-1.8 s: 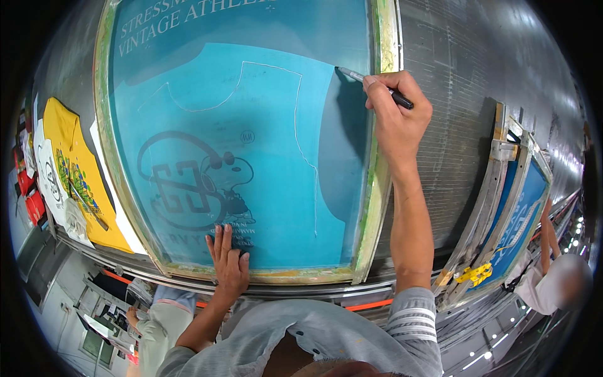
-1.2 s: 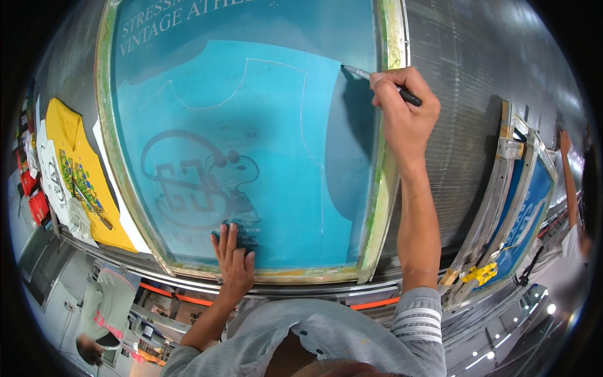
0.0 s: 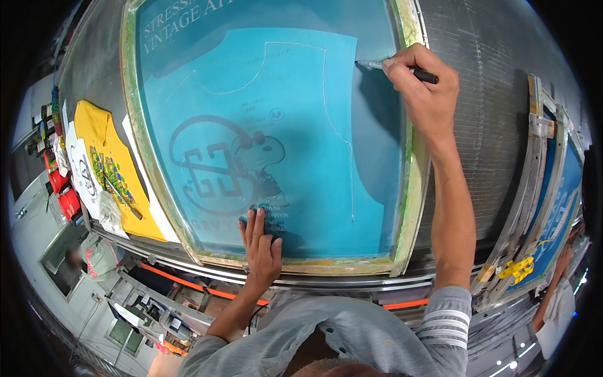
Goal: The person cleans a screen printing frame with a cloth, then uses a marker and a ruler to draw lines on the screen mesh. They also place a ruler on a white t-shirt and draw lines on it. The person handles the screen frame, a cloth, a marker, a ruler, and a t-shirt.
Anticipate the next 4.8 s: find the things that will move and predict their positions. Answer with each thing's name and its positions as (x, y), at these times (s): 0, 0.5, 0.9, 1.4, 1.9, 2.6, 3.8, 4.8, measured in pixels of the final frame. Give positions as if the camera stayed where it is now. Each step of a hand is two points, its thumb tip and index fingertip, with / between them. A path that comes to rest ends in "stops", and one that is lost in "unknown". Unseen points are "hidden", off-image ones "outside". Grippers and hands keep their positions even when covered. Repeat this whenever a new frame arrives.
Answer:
black and grey marker: (398, 71) (396, 81) (395, 90) (395, 108) (393, 124) (393, 148) (396, 175) (397, 183)
right hand: (393, 65)/(399, 74) (391, 74)/(395, 82) (390, 84)/(395, 92) (389, 102)/(394, 108) (388, 120)/(395, 127) (389, 145)/(394, 150) (392, 177)/(397, 172) (391, 186)/(397, 180)

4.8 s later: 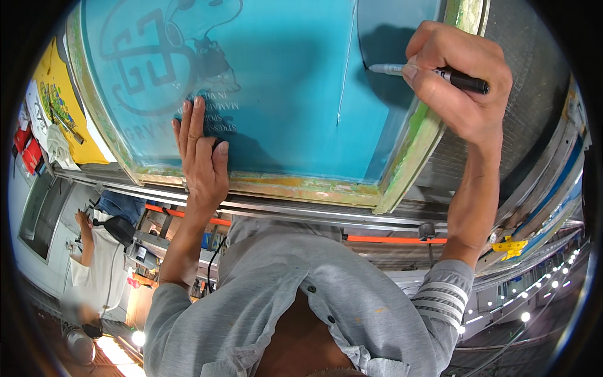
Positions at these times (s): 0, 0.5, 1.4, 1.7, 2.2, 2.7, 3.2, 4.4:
black and grey marker: (428, 75) (429, 86) (433, 101) (435, 104) (433, 112) (449, 123) (432, 129) (429, 138)
black marker cap: (218, 143) (216, 142) (214, 143) (214, 142) (218, 135) (221, 118) (218, 124) (216, 126)
left hand: (218, 139)/(216, 147) (218, 140)/(215, 145) (217, 138)/(213, 144) (216, 137)/(213, 143) (221, 131)/(216, 138) (225, 121)/(220, 124) (224, 124)/(218, 130) (222, 127)/(218, 128)
right hand: (416, 78)/(429, 71) (417, 89)/(430, 81) (426, 107)/(437, 98) (425, 106)/(432, 99) (436, 109)/(432, 98) (442, 117)/(447, 116) (430, 119)/(430, 126) (425, 130)/(425, 139)

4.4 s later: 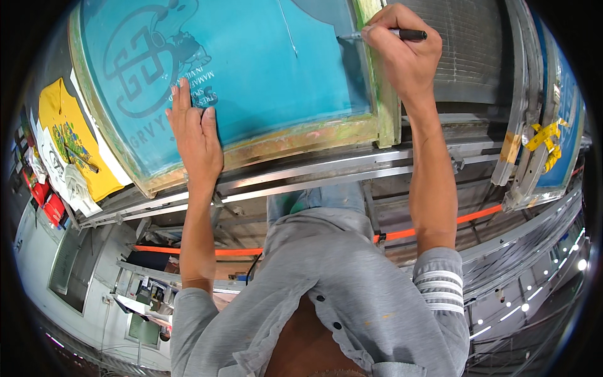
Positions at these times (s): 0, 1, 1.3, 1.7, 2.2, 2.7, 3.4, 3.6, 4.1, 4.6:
black and grey marker: (382, 35) (384, 47) (385, 54) (385, 64) (387, 80) (393, 85) outside outside outside hidden
long metal ruler: hidden hidden hidden hidden hidden hidden (33, 174) (33, 174) (33, 174) (51, 176)
black marker cap: (204, 110) (202, 110) (202, 110) (202, 108) (202, 109) hidden hidden hidden (87, 182) hidden
left hand: (209, 108)/(208, 115) (209, 108)/(207, 113) (207, 108)/(205, 118) (207, 106)/(204, 117) (206, 107)/(203, 118) (211, 108)/(208, 113) (225, 116)/(220, 125) (228, 116)/(224, 121) (86, 169)/(90, 176) (69, 185)/(74, 190)
right hand: (373, 30)/(378, 37) (372, 42)/(382, 50) (375, 48)/(384, 56) (375, 59)/(385, 66) (376, 79)/(387, 83) (390, 82)/(400, 83) outside outside outside unknown

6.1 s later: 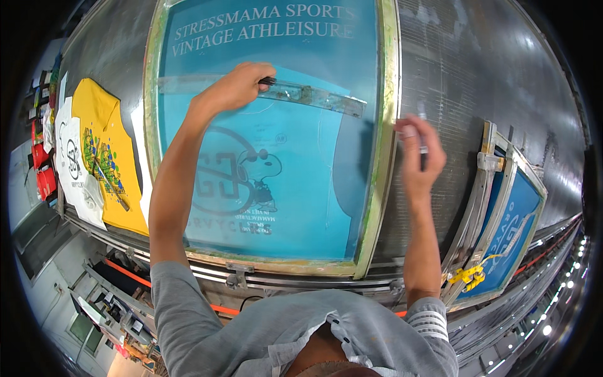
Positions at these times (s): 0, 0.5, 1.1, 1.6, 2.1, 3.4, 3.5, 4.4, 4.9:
black and grey marker: (422, 141) (349, 140) (355, 144) (356, 143) (355, 144) (357, 143) (356, 142) (328, 40) (283, 45)
long metal ruler: (264, 89) (291, 59) (276, 41) (270, 43) (312, 35) (266, 47) (265, 48) (256, 56) (246, 61)
black marker cap: (268, 81) (249, 93) (248, 93) (251, 95) (246, 94) (251, 97) (251, 98) (258, 94) (262, 95)
left hand: (254, 89)/(255, 86) (280, 95)/(245, 88) (291, 102)/(232, 76) (294, 100)/(250, 93) (291, 100)/(244, 88) (292, 104)/(237, 80) (293, 104)/(238, 82) (296, 99)/(256, 96) (300, 99)/(257, 97)
right hand: (403, 129)/(401, 116) (342, 147)/(339, 127) (345, 145)/(343, 132) (346, 143)/(345, 130) (347, 145)/(342, 130) (348, 143)/(345, 130) (348, 143)/(345, 130) (321, 38)/(321, 38) (270, 47)/(281, 48)

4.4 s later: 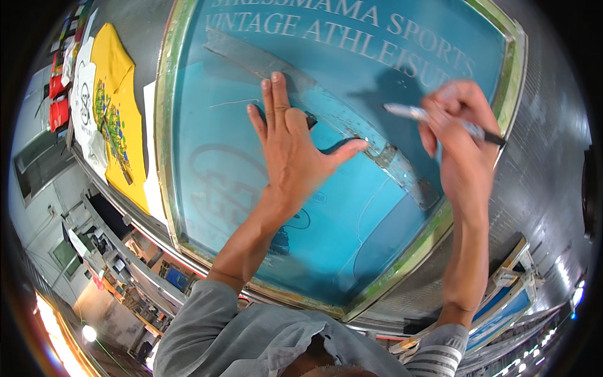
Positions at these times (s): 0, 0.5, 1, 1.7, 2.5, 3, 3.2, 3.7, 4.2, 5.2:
black and grey marker: (445, 123) (370, 75) (372, 76) (459, 178) (466, 181) (397, 175) (398, 163) (396, 89) (397, 96) (397, 99)
long metal ruler: (332, 110) (326, 103) (326, 104) (340, 120) (335, 101) (298, 94) (292, 85) (293, 60) (293, 63) (294, 69)
black marker cap: (310, 121) (316, 123) (314, 123) (299, 122) (320, 116) (292, 109) (257, 100) (241, 102) (241, 103) (247, 107)
left hand: (356, 143)/(306, 124) (362, 148)/(307, 126) (362, 147)/(307, 126) (353, 143)/(302, 115) (363, 144)/(310, 123) (332, 132)/(286, 117) (290, 122)/(252, 108) (266, 122)/(235, 110) (263, 123)/(233, 114) (263, 123)/(237, 119)
right hand: (438, 116)/(435, 109) (351, 69)/(366, 77) (353, 73)/(370, 81) (445, 171)/(460, 176) (458, 173)/(468, 175) (385, 194)/(389, 168) (380, 170)/(387, 146) (379, 90)/(389, 65) (385, 90)/(391, 70) (390, 93)/(397, 72)

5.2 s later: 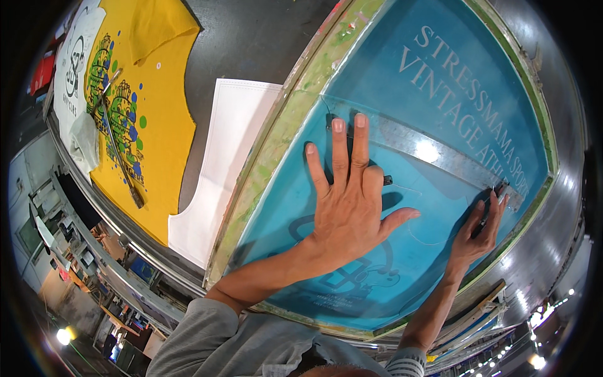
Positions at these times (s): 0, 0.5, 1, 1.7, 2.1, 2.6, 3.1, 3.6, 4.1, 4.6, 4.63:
black and grey marker: (488, 211) (489, 211) (488, 211) (489, 211) (529, 228) (407, 103) (396, 100) (436, 113) (494, 146) (490, 274) (489, 277)
long metal ruler: (432, 153) (431, 153) (429, 152) (431, 152) (435, 154) (428, 153) (427, 151) (426, 148) (433, 154) (457, 193) (453, 194)
left hand: (409, 210)/(371, 189) (409, 210)/(371, 190) (412, 211)/(371, 180) (406, 209)/(369, 195) (404, 210)/(370, 193) (414, 213)/(369, 189) (409, 211)/(371, 191) (408, 211)/(368, 193) (403, 208)/(370, 189) (378, 205)/(376, 197) (376, 205)/(374, 198)
right hand: (485, 204)/(494, 191) (486, 204)/(495, 191) (485, 206)/(495, 190) (485, 206)/(495, 190) (527, 228)/(534, 207) (395, 95)/(402, 103) (382, 93)/(389, 101) (423, 106)/(431, 112) (500, 147)/(492, 130) (496, 276)/(497, 264) (495, 279)/(495, 267)

